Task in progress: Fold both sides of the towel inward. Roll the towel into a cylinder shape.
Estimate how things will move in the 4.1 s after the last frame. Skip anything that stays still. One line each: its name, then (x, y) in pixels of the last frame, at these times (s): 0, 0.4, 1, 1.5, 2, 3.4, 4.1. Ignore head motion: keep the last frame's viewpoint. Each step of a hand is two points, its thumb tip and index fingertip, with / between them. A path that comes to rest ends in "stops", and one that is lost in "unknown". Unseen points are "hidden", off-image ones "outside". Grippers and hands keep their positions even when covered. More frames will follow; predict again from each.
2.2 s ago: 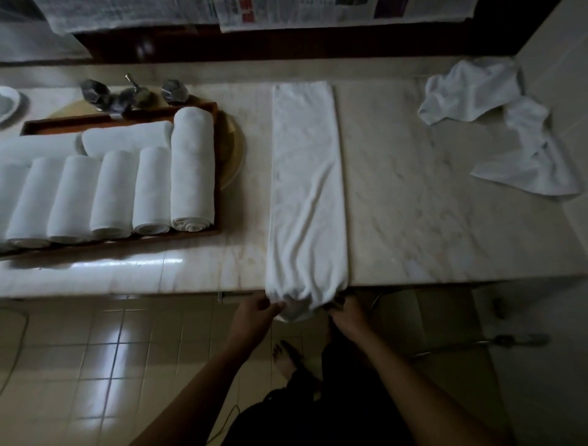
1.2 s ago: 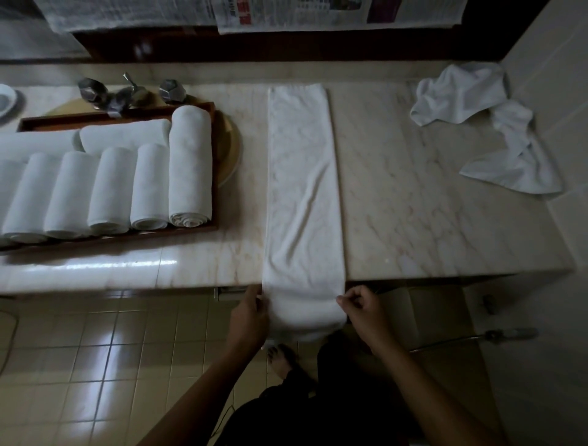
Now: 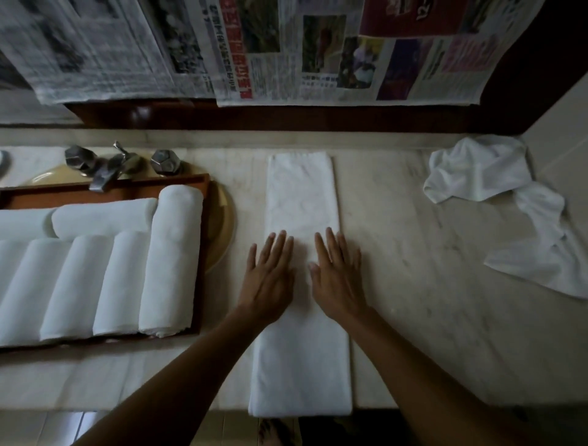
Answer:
white hand towel: (301, 274) (302, 251) (305, 248) (304, 240) (303, 241) (305, 270) (307, 269)
left hand: (292, 268)/(287, 239) (279, 239)/(278, 212) (294, 197)/(288, 179) (292, 238)/(290, 212) (301, 318)/(298, 285) (266, 390)/(274, 383) (267, 386)/(277, 390)
right hand: (313, 264)/(320, 239) (328, 230)/(336, 206) (312, 186)/(317, 168) (320, 226)/(320, 201) (316, 312)/(317, 281) (348, 388)/(343, 381) (330, 402)/(311, 387)

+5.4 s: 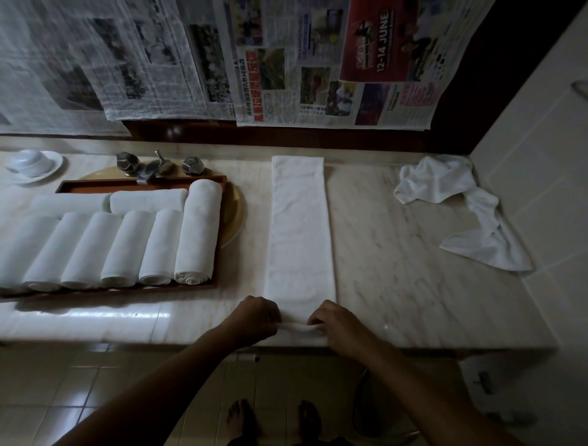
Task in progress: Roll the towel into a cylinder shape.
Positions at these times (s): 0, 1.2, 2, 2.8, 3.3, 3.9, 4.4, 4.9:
left hand: (274, 324)/(279, 320) (263, 334)/(275, 319) (258, 319)/(276, 311) (271, 317)/(274, 309) (272, 308)/(268, 296) (271, 330)/(283, 306) (277, 312)/(271, 308) (293, 334)/(293, 297)
right hand: (327, 328)/(310, 321) (330, 326)/(312, 312) (336, 323)/(319, 314) (335, 319)/(326, 306) (319, 331)/(310, 304) (330, 328)/(315, 304) (327, 315)/(327, 306) (320, 329)/(310, 299)

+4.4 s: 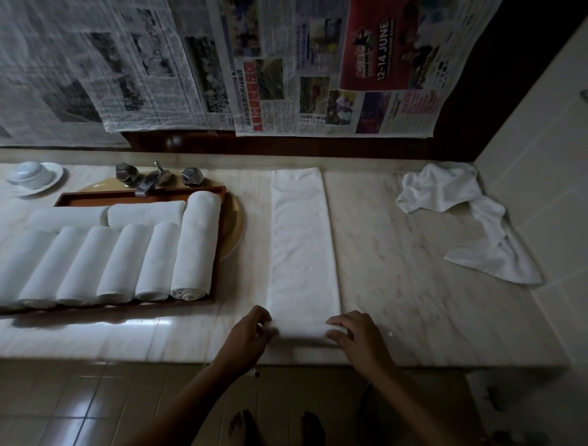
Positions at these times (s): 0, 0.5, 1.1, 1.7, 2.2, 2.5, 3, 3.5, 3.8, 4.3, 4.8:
white hand towel: (303, 260) (304, 259) (302, 259) (301, 278) (301, 275) (301, 272) (304, 288) (304, 284) (303, 280) (303, 283) (303, 298)
left hand: (276, 328)/(270, 325) (293, 352)/(293, 313) (280, 326)/(287, 310) (273, 335)/(272, 332) (283, 380)/(291, 327) (283, 347)/(285, 310) (282, 353)/(282, 335) (282, 324)/(277, 317) (283, 358)/(295, 319) (286, 343)/(293, 308) (286, 347)/(284, 327)
right hand: (328, 332)/(328, 322) (321, 347)/(311, 314) (329, 327)/(312, 304) (325, 332)/(324, 320) (320, 355)/(304, 319) (318, 342)/(304, 305) (317, 352)/(321, 333) (322, 342)/(312, 324) (326, 353)/(311, 320) (316, 343)/(310, 310) (319, 340)/(321, 327)

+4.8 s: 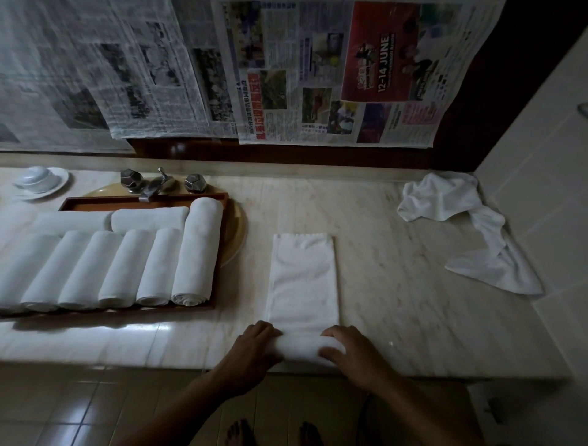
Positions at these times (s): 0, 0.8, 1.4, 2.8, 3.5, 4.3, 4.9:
white hand towel: (303, 305) (301, 294) (302, 293) (300, 316) (295, 305) (295, 290) (295, 323)
left hand: (285, 355)/(284, 334) (298, 360)/(295, 318) (301, 337)/(299, 306) (282, 367)/(281, 328) (273, 322)/(270, 315) (276, 327)/(283, 284) (278, 354)/(274, 320)
right hand: (318, 348)/(321, 334) (315, 326)/(306, 305) (275, 266)/(272, 246) (322, 369)/(317, 332) (316, 321)/(321, 312) (312, 324)/(299, 288) (307, 346)/(313, 321)

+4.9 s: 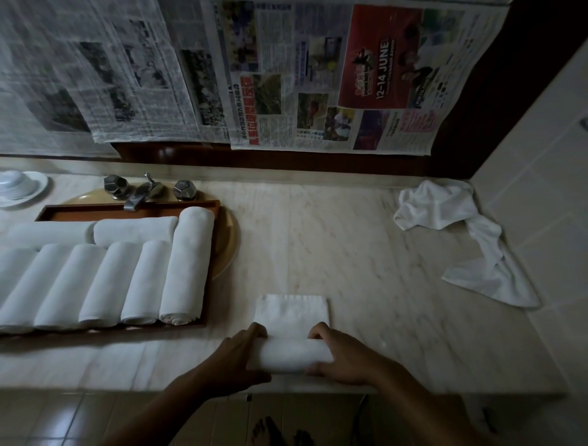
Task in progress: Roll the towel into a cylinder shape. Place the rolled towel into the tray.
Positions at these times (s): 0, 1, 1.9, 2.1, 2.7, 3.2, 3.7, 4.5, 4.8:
white hand towel: (290, 342) (287, 320) (275, 339) (276, 355) (208, 353) (2, 342) outside (9, 194) (11, 201)
left hand: (273, 377)/(268, 339) (265, 322)/(259, 308) (273, 318)/(269, 322) (271, 327)/(268, 322) (209, 314)/(210, 303) (77, 287)/(78, 296) outside outside outside
right hand: (304, 368)/(309, 339) (303, 361)/(286, 316) (285, 353)/(280, 315) (277, 381)/(279, 318) (225, 363)/(220, 311) (86, 355)/(105, 293) (1, 305)/(37, 258) (50, 206)/(78, 194) (62, 205)/(72, 208)

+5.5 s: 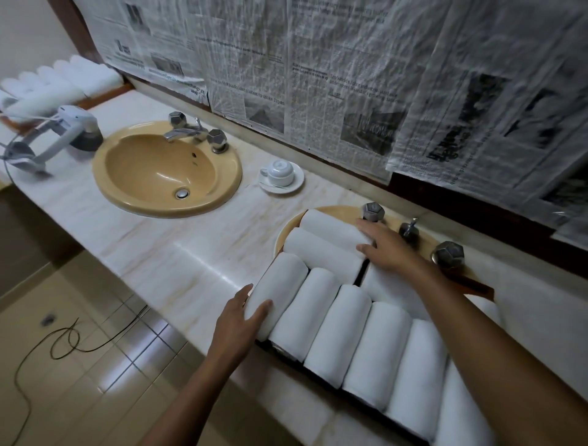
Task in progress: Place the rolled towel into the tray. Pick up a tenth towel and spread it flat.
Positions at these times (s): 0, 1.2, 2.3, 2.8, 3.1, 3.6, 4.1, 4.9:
white hand towel: (335, 230) (327, 221) stops
left hand: (267, 299)/(252, 284) outside outside outside outside outside unknown
right hand: (358, 246)/(357, 221) outside outside outside outside outside outside outside

